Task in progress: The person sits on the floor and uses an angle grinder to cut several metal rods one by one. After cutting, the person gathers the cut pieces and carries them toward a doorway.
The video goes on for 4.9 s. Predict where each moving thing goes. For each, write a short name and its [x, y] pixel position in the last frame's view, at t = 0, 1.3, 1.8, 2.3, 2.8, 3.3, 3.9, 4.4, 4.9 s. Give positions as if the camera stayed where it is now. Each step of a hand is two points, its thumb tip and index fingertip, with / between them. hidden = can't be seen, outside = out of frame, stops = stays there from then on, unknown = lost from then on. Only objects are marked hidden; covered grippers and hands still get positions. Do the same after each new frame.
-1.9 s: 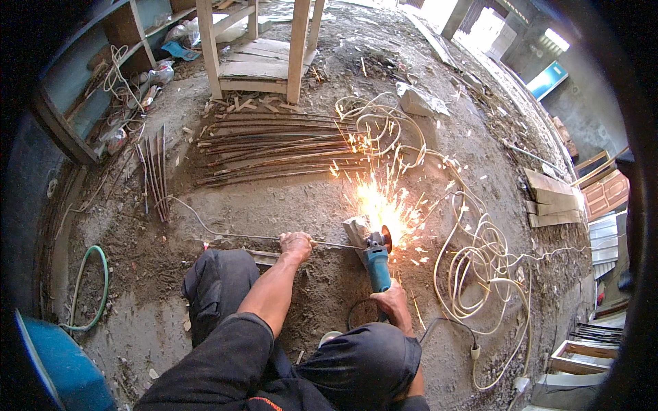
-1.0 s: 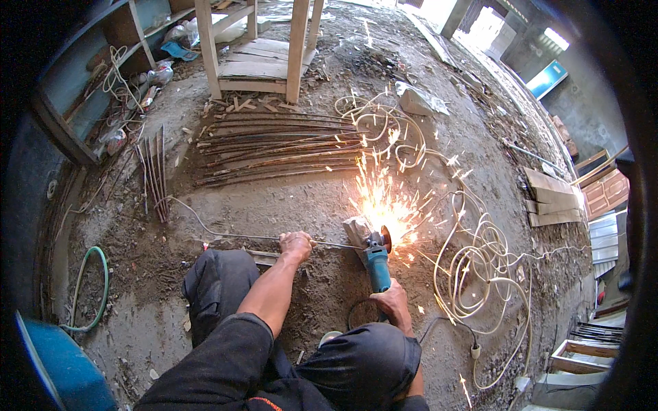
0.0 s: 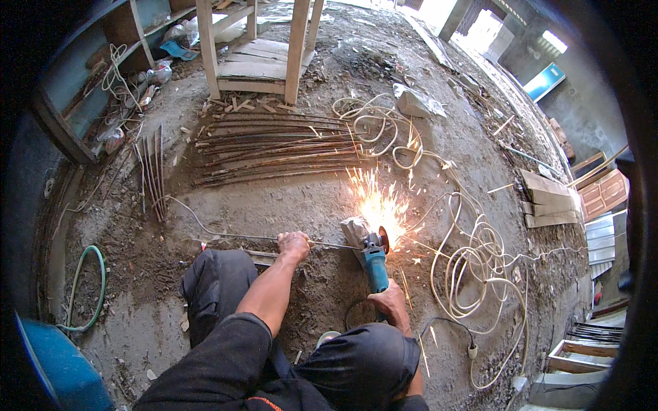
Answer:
blue angle grinder: [375, 266] [445, 302] [441, 295] [443, 342] [414, 401] [411, 398] hidden hidden [427, 395]
long bent metal rod: [307, 241] [333, 246] [333, 246] [333, 245] [319, 227] [296, 153] [304, 172] [323, 227] [307, 237]
short rusty metal rod piece: hidden hidden hidden hidden hidden hidden hidden [464, 263] [434, 266]
left hand: [312, 245]/[307, 244] [380, 304]/[380, 295] [394, 323]/[393, 319] [341, 268]/[337, 259] [315, 228]/[305, 230] [220, 177]/[207, 189] [164, 200]/[159, 205] [150, 217]/[141, 229] [210, 249]/[196, 254]
right hand: [367, 297]/[383, 285] [422, 315]/[425, 312] [422, 305]/[420, 302] [421, 350]/[430, 349] [396, 408]/outside [391, 401]/outside [439, 379]/[450, 385] [453, 261]/[458, 254] [438, 266]/[425, 271]

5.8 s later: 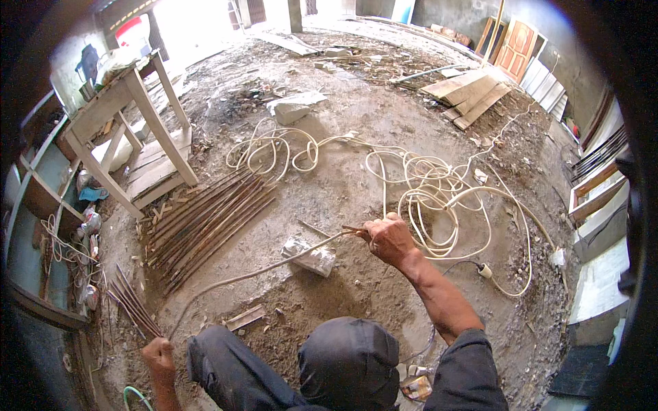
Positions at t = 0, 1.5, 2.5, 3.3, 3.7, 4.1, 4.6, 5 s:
long bent metal rod: [231, 281] [189, 278] [225, 290] [196, 301] [203, 302] [216, 310] [207, 309] [206, 336]
short rusty metal rod piece: [356, 229] [320, 224] stops
left hand: [167, 339]/[169, 351] [171, 356]/[181, 377] [219, 335]/[223, 349] [189, 329]/[186, 336] [223, 303]/[207, 311] [231, 316]/[225, 322] [222, 327]/[221, 330] [253, 358]/[248, 357]
right hand: [361, 233]/[371, 231] [330, 221]/[333, 217] [327, 231]/[332, 232] [337, 270]/[349, 269] [318, 262]/[329, 260] [318, 220]/[314, 234] [282, 226]/[276, 202] [309, 284]/[305, 278]

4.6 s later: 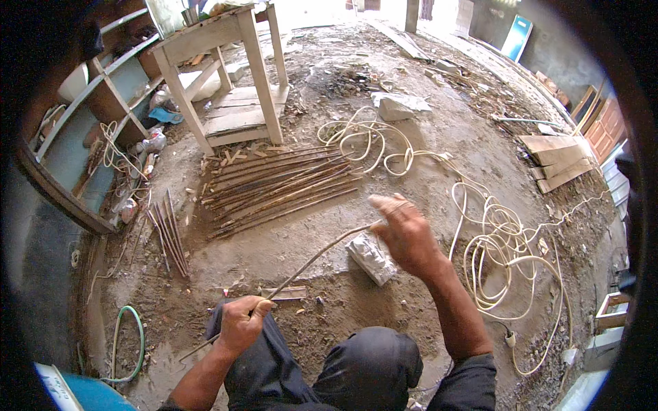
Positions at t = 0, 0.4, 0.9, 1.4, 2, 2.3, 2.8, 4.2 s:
long bent metal rod: [278, 291] [293, 334] [293, 348] [290, 316] [291, 294] [305, 307] [333, 325] [332, 327]
left hand: [270, 302]/[265, 303] [286, 342]/[281, 339] [295, 350]/[289, 348] [282, 326]/[284, 329] [279, 308]/[283, 327] [293, 319]/[290, 339] [322, 335]/[321, 355] [324, 329]/[325, 351]
right hand: [376, 230]/[378, 202] [379, 296]/[376, 288] [395, 314]/[403, 305] [375, 265]/[386, 256] [404, 267]/[418, 248] [403, 238]/[417, 224] [436, 220]/[413, 227] [388, 278]/[387, 254]

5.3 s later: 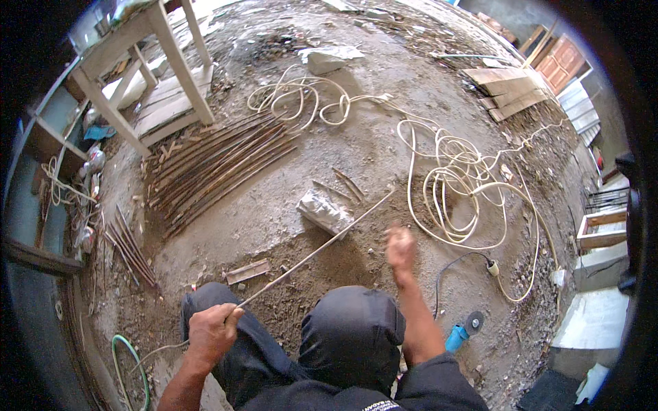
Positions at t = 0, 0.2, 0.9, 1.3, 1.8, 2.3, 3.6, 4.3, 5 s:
long bent metal rod: [269, 286] [306, 232] [329, 195] [332, 229] [312, 252] [312, 264] [383, 230] [379, 184] [452, 256]
left hand: [241, 310]/[237, 310] [286, 251]/[281, 246] [328, 186]/[339, 186] [308, 213]/[325, 216] [260, 220]/[280, 219] [265, 233]/[284, 240] [307, 214]/[318, 227] [301, 203]/[307, 219] [339, 229]/[332, 224]
right hand: [386, 226]/[383, 233] [358, 224]/[333, 227] [383, 245]/[377, 255] [424, 288]/[424, 295] [380, 312]/[382, 313] [357, 319]/[360, 320] [501, 239]/[499, 247] [425, 155]/[439, 161] [501, 286]/[495, 294]

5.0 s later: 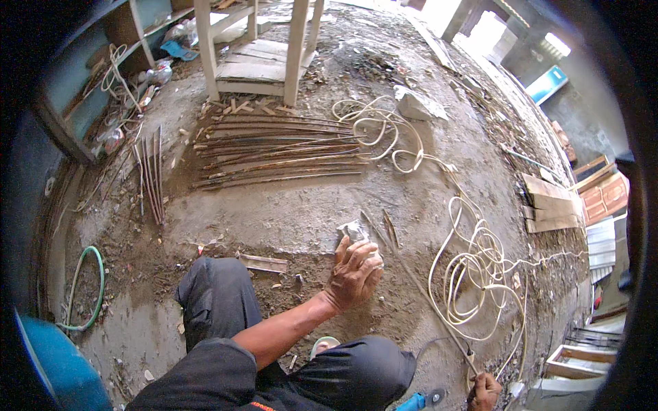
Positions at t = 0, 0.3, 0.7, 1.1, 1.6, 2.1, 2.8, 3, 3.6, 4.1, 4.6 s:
long bent metal rod: [452, 334] [420, 326] [395, 317] [389, 315] [379, 303] [383, 310] [504, 290] [432, 357] [326, 250] [162, 233] [156, 206]
left hand: [379, 271]/[375, 264] [369, 310]/[367, 307] [361, 320]/[357, 317] [358, 288]/[355, 287] [368, 226]/[360, 222] [390, 221]/[385, 222] [384, 230]/[372, 240] [374, 278]/[363, 284] [363, 286]/[371, 281] [173, 248]/[178, 242] [133, 230]/[131, 224]
right hand: [480, 374]/[472, 380] [434, 368]/[423, 376] [385, 376]/[378, 380] [374, 386]/[368, 392] [389, 398]/[379, 404] [400, 410]/outside outside [426, 397]/[415, 405] [417, 310]/[420, 310] [418, 316]/[425, 308] [359, 372]/[364, 368]

